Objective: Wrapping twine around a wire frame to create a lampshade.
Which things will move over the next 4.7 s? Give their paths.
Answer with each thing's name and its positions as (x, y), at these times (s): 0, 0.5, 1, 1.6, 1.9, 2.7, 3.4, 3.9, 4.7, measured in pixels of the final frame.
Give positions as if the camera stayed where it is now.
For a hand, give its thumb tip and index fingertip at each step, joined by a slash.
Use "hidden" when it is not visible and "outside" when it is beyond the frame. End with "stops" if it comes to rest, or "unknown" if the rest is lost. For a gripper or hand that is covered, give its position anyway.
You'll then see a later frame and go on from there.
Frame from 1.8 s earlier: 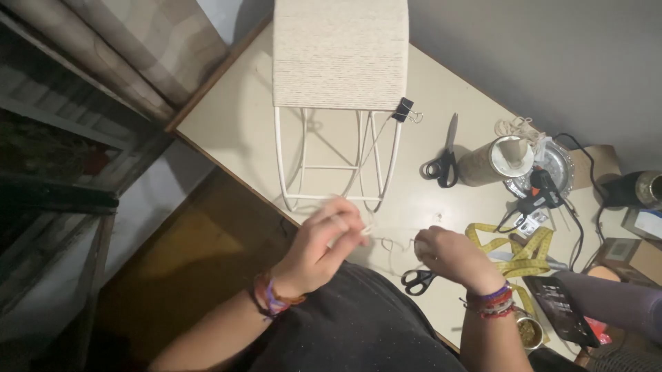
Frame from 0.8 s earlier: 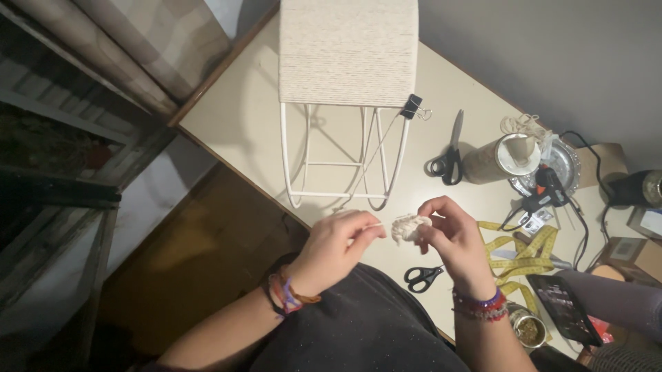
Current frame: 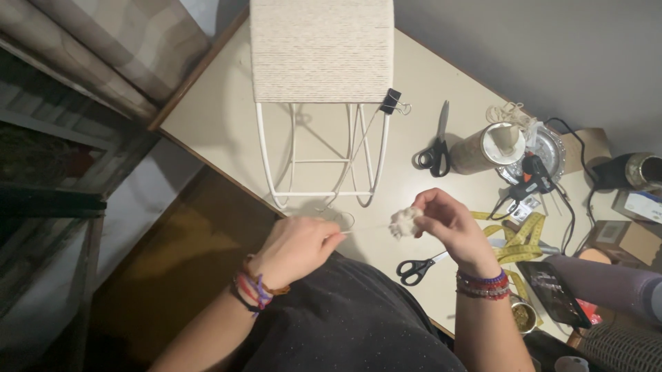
small bundle of cream twine: (405, 222) (363, 221) (374, 211) (431, 200) (390, 226) (385, 223) (401, 220) (419, 231) (411, 194)
left hand: (339, 236)/(336, 243) (365, 232)/(354, 217) (356, 223)/(349, 211) (319, 246)/(306, 250) (373, 243)/(367, 240) (380, 253)/(376, 256) (363, 250)/(368, 226) (313, 215)/(313, 243) (370, 242)/(370, 242)
right hand: (412, 221)/(411, 207) (383, 225)/(397, 214) (391, 220)/(393, 216) (451, 208)/(448, 206) (412, 230)/(410, 229) (410, 230)/(409, 230) (427, 226)/(424, 226) (439, 222)/(436, 220) (430, 194)/(431, 186)

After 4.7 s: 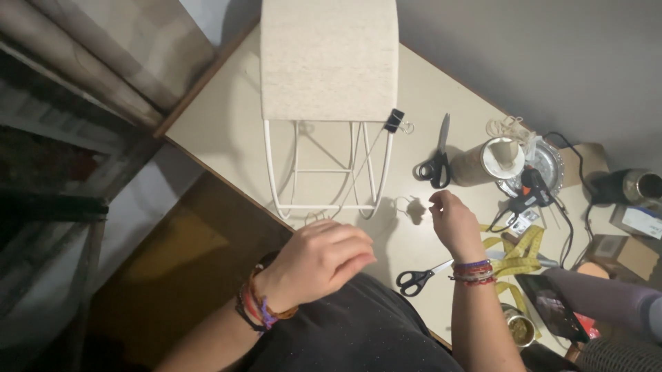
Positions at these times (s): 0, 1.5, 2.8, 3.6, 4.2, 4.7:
small bundle of cream twine: (413, 208) (360, 169) (390, 208) (393, 207) (396, 208) (381, 208)
black binder clip: (394, 121) (394, 181) hidden hidden hidden hidden
left hand: (373, 259)/(373, 259) (309, 136)/(326, 152) (326, 130)/(325, 120) (268, 140)/(247, 137) (266, 143)/(272, 145) (286, 148)/(303, 156)
right hand: (432, 209)/(433, 201) (387, 165)/(388, 176) (390, 161)/(364, 145) (418, 133)/(410, 144) (419, 138)/(413, 145) (376, 156)/(361, 147)

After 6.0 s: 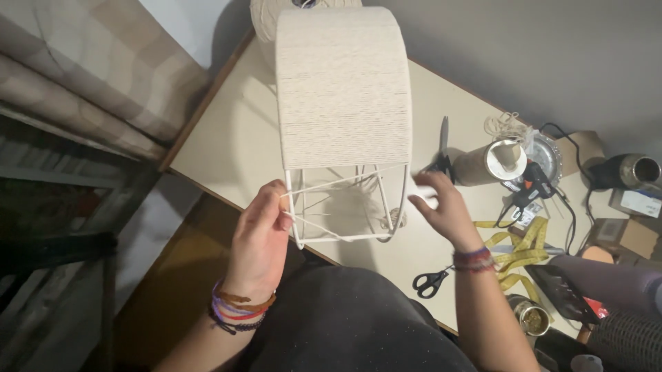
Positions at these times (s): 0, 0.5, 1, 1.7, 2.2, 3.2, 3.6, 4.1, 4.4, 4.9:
small bundle of cream twine: (392, 219) (350, 209) (328, 214) (328, 212) (333, 209) (344, 193) (322, 210) stops
left hand: (274, 195)/(278, 218) (276, 198)/(280, 223) (276, 197)/(284, 202) (326, 167)/(330, 155) (304, 166)/(308, 158) (325, 193)/(332, 209) (308, 197)/(315, 216) stops
right hand: (409, 197)/(414, 178) (482, 161)/(480, 179) (413, 193)/(393, 175) (396, 198)/(369, 185) (407, 190)/(394, 186) (325, 234)/(308, 212) (487, 192)/(489, 217) (418, 228)/(431, 233) (382, 173)/(388, 163) (483, 179)/(473, 182)

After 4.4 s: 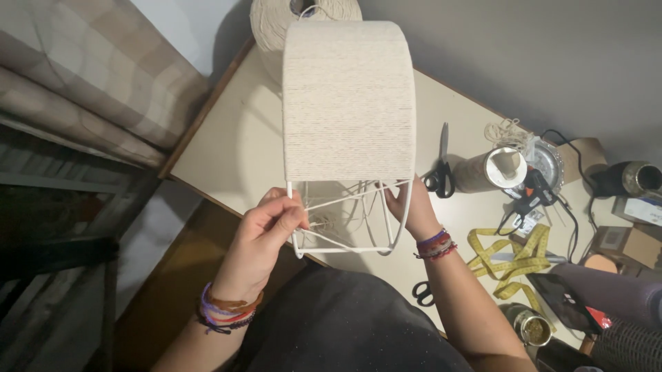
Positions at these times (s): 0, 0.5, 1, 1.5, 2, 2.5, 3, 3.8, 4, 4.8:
left hand: (301, 206)/(303, 228) (301, 205)/(305, 226) (303, 207)/(308, 226) (300, 208)/(309, 228) (290, 215)/(303, 224) (279, 195)/(275, 191) (341, 171)/(335, 147) (308, 202)/(285, 208) (296, 204)/(309, 216) (314, 216)/(318, 234)
right hand: (379, 183)/(385, 172) (481, 187)/(471, 190) (382, 191)/(378, 188) (451, 200)/(449, 214) (414, 198)/(394, 199) (421, 197)/(416, 219) (413, 200)/(377, 169) (449, 178)/(441, 190) (436, 172)/(426, 175) (464, 209)/(469, 232)

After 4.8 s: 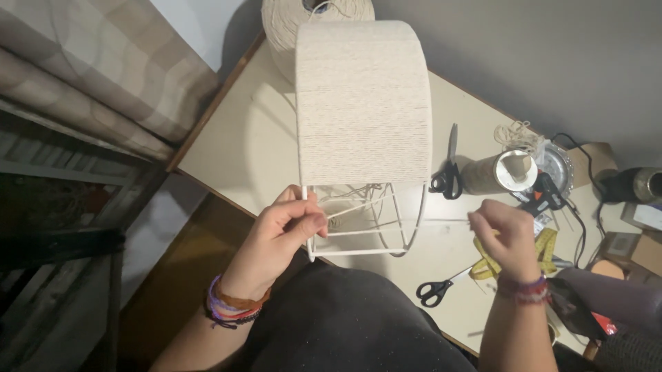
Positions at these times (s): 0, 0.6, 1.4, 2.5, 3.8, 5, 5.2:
small bundle of cream twine: (333, 222) (335, 221) (335, 217) (324, 213) (303, 222) (313, 213) (320, 217)
left hand: (324, 216)/(328, 234) (329, 219)/(331, 239) (327, 216)/(329, 233) (313, 214)/(313, 232) (295, 182)/(305, 180) (303, 206)/(313, 205) (305, 214)/(285, 204)
right hand: (474, 213)/(477, 235) (425, 237)/(434, 242) (478, 189)/(476, 185) (547, 162)/(533, 174) (410, 209)/(388, 225) (422, 198)/(414, 197) (354, 233)/(341, 220)

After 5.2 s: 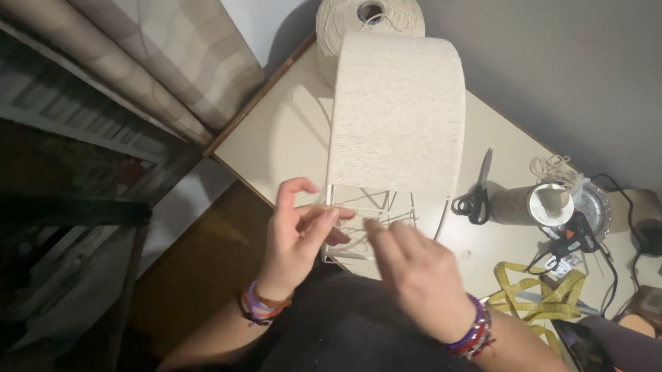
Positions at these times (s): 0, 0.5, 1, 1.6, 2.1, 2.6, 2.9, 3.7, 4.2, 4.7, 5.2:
small bundle of cream twine: (350, 219) (369, 228) (367, 233) (360, 215) (335, 217) (352, 222) (355, 204) (345, 215) (344, 218) (342, 215) (344, 212)
left hand: (336, 213)/(318, 201) (360, 231)/(369, 236) (353, 229)/(360, 238) (345, 209)/(351, 222) (313, 193)/(312, 186) (385, 205)/(398, 193) (345, 187)/(352, 195) (420, 257)/(432, 294) (287, 192)/(293, 221) (419, 239)/(410, 235) (355, 240)/(352, 234)
right hand: (379, 239)/(369, 224) (376, 264)/(349, 238) (508, 214)/(510, 230) (430, 224)/(424, 213) (427, 220)/(429, 235) (430, 220)/(407, 173) (435, 224)/(391, 192) (433, 229)/(404, 211) (437, 229)/(413, 201) (428, 222)/(404, 201) (425, 221)/(400, 203)

